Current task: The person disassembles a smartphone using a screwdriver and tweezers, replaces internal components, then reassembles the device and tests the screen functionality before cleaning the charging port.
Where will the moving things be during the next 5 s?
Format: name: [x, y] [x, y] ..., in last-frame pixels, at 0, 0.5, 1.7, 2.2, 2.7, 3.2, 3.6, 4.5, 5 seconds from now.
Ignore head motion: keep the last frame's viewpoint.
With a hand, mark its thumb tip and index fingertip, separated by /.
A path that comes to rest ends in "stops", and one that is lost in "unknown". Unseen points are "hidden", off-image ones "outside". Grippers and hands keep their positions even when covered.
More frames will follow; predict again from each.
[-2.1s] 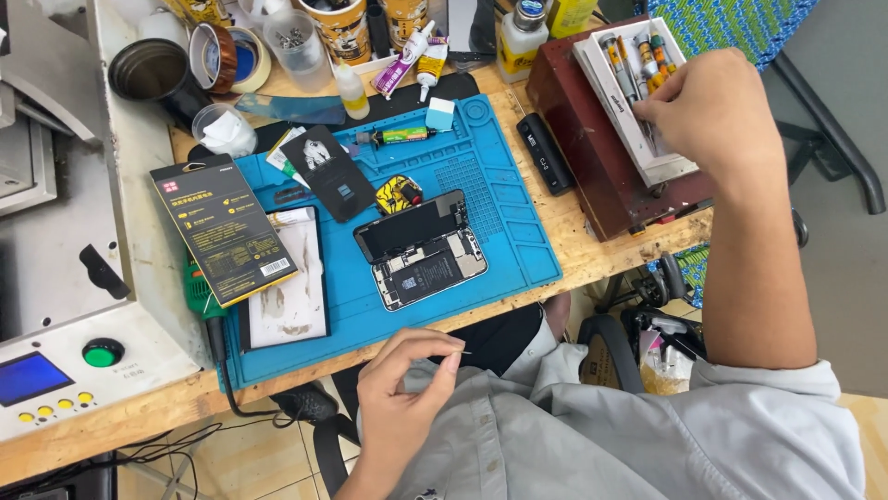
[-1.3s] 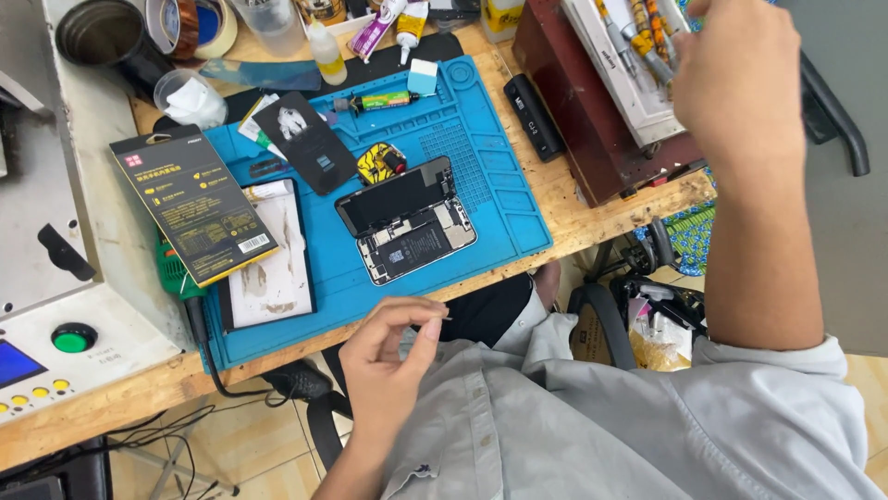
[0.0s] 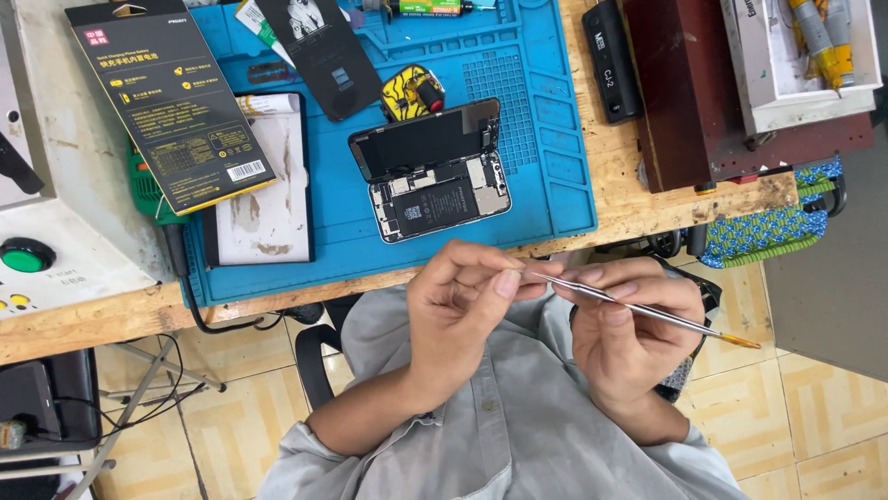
mint green smartphone: [433, 174] [433, 174] [433, 174] [433, 174] [433, 174] [457, 200] [454, 201] [452, 210] [487, 220]
metal tweezers with orange end: [641, 308] [507, 297] [465, 280] [882, 136] hidden hidden hidden hidden outside
small metal cover plate: [529, 272] [455, 227] [426, 209] [452, 203] [444, 198] [444, 198] hidden hidden hidden
left hand: [513, 275]/[517, 273] [404, 253]/[395, 242] [395, 250]/[421, 213] [410, 241]/[451, 211] [408, 189]/[392, 137] [388, 188]/[397, 174] [394, 228]/[408, 199] [412, 260]/[420, 200] [457, 313]/[388, 269]
right hand: [618, 309]/[622, 294] [492, 285]/[485, 289] [446, 260]/[439, 257] [804, 178]/[763, 212] [866, 99]/[854, 82] [538, 155]/[505, 123] [521, 197]/[493, 167] [512, 238]/[485, 172] [570, 215]/[551, 109]

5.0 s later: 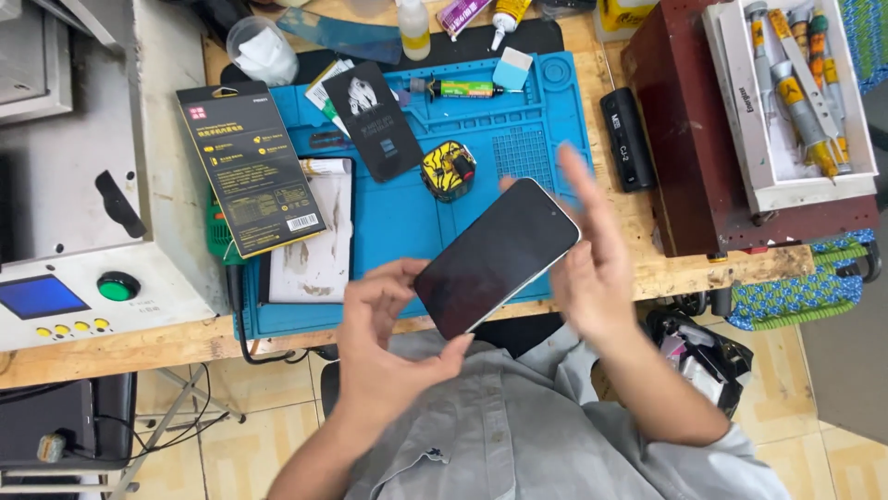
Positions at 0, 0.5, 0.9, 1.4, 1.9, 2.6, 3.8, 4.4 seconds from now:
mint green smartphone: [497, 258] [492, 294] [474, 310] [441, 297] [449, 299] [451, 288] [443, 290] [460, 342]
left hand: [467, 341]/[409, 297] [453, 375]/[392, 263] [440, 363]/[423, 235] [427, 339]/[379, 247] [419, 346]/[384, 250] [409, 325]/[366, 241] [390, 300]/[377, 250] [436, 327]/[446, 287]
right hand: [568, 256]/[556, 167] [538, 267]/[453, 318] [518, 249]/[445, 313] [466, 337]/[434, 301] [471, 338]/[428, 302] [461, 325]/[423, 290] [446, 322]/[416, 287] [483, 325]/[426, 305]

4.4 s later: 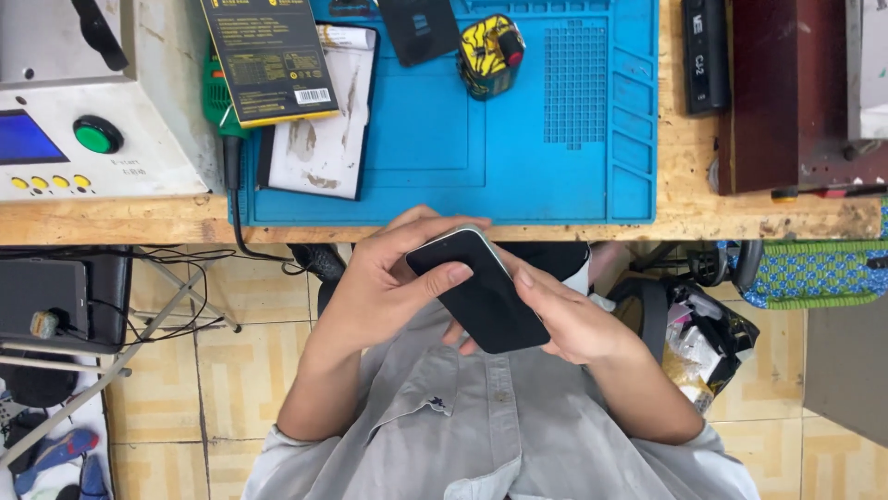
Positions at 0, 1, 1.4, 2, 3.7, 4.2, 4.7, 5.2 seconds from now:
mint green smartphone: [480, 289] [510, 433] [524, 433] [525, 431] [585, 316] [648, 320] [643, 322] [615, 346]
left hand: [467, 266]/[483, 223] [494, 431]/[476, 385] [468, 450]/[463, 390] [467, 450]/[462, 388] unknown
right hand: [522, 271]/[452, 243] [525, 459]/[526, 420] [513, 468]/[527, 391] [518, 472]/[524, 389] [636, 295]/[555, 298] [709, 302]/[624, 301] [702, 306]/[615, 306] [674, 326]/[590, 328]

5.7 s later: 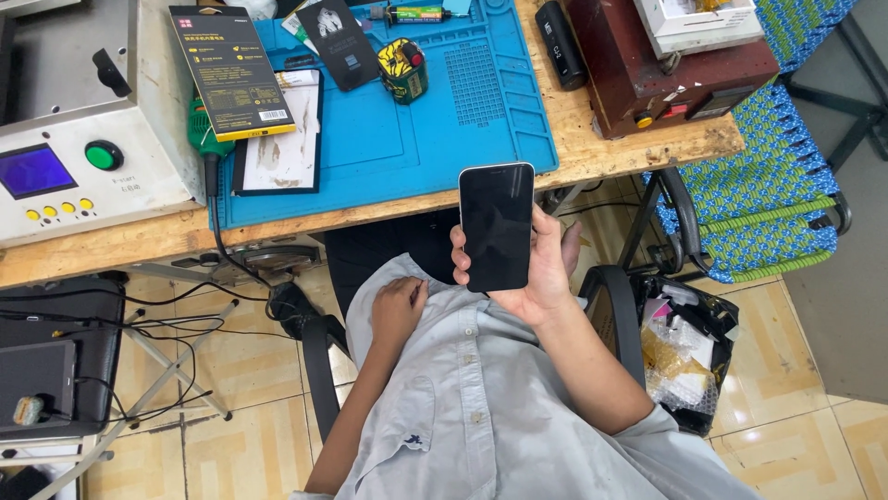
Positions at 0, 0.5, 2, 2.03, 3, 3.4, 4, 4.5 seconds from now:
mint green smartphone: [497, 226] [496, 228] [495, 229] [495, 228] [490, 237] [457, 270] [432, 175] [434, 177]
left hand: [427, 282]/[422, 290] [426, 283]/[422, 290] [427, 283]/[422, 292] [427, 283]/[422, 292] [426, 282]/[426, 287] [448, 267]/[435, 212] [416, 186]/[416, 165] [423, 182]/[424, 171]
right hand: [534, 203]/[470, 210] [534, 204]/[468, 213] [531, 204]/[466, 213] [532, 204]/[465, 213] [523, 208]/[458, 232] [454, 268]/[446, 289] [460, 186]/[448, 171] [446, 180]/[446, 173]

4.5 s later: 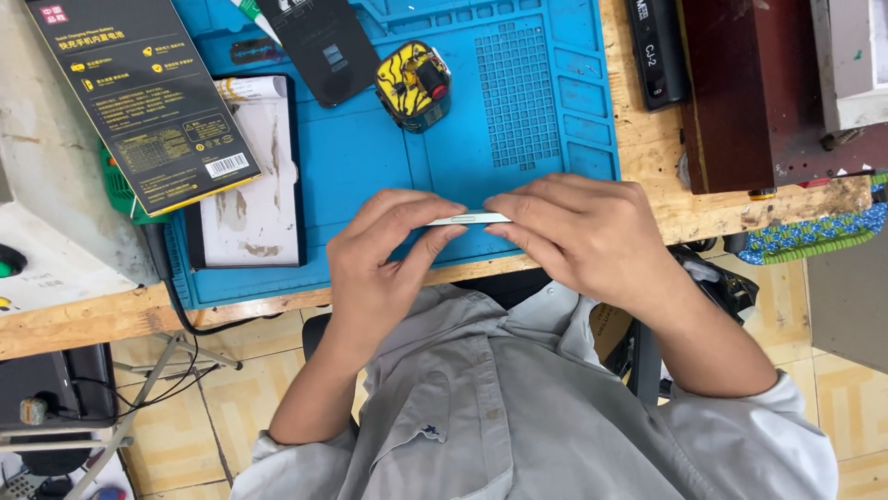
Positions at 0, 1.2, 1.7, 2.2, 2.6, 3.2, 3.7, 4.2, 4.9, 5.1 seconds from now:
mint green smartphone: [475, 219] [457, 271] [458, 282] [530, 267] [563, 260] [567, 259] [564, 268] [497, 235] [486, 224] [488, 234]
left hand: [459, 227]/[460, 212] [468, 276]/[469, 255] [489, 287]/[493, 266] [553, 272]/[558, 247] [597, 268]/[606, 249] [569, 294]/[556, 239] [549, 284]/[537, 257] [502, 245]/[502, 221] [459, 236]/[462, 219] [448, 228]/[451, 217]
right hand: [493, 226]/[491, 208] [508, 250]/[486, 245] [509, 259]/[492, 252] [570, 272]/[583, 213] [610, 252]/[613, 238] [600, 261]/[613, 244] [596, 267]/[597, 247] [543, 254]/[559, 201] [516, 243]/[531, 203] [540, 247]/[536, 236]

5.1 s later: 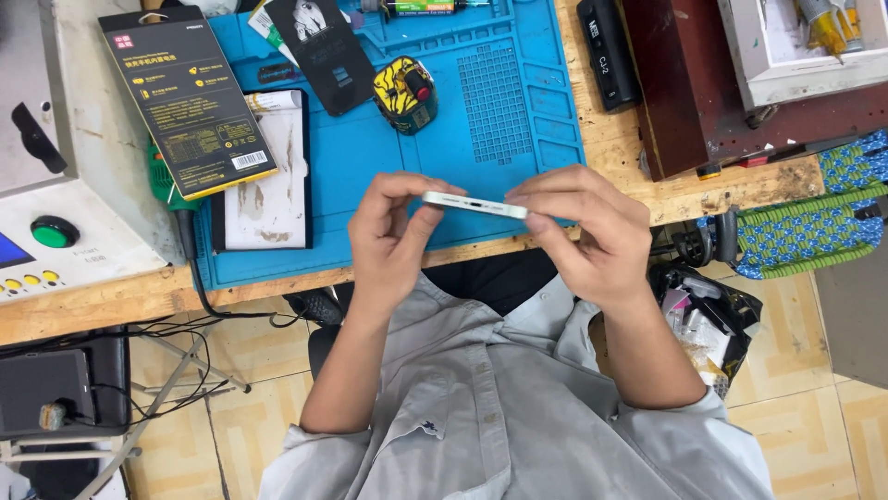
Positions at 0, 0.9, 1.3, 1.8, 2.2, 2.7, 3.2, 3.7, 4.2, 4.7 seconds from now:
mint green smartphone: [475, 207] [448, 220] [445, 221] [454, 178] [437, 181] [452, 188] [450, 183] [449, 180] [439, 175] [439, 209]
left hand: [442, 206]/[444, 197] [429, 232]/[408, 201] [438, 226]/[431, 214] [427, 196]/[412, 174] [410, 197]/[396, 182] [427, 218]/[412, 200] [428, 216]/[411, 200] [423, 209]/[411, 190] [434, 205]/[411, 176] [450, 211]/[438, 198]
right hand: [518, 214]/[513, 205] [475, 218]/[460, 207] [471, 225]/[457, 211] [504, 194]/[491, 190] [575, 93]/[581, 83] [565, 87]/[574, 87] [569, 69]/[575, 78] [540, 162]/[535, 157] [541, 167]/[536, 164] [482, 170]/[474, 182]

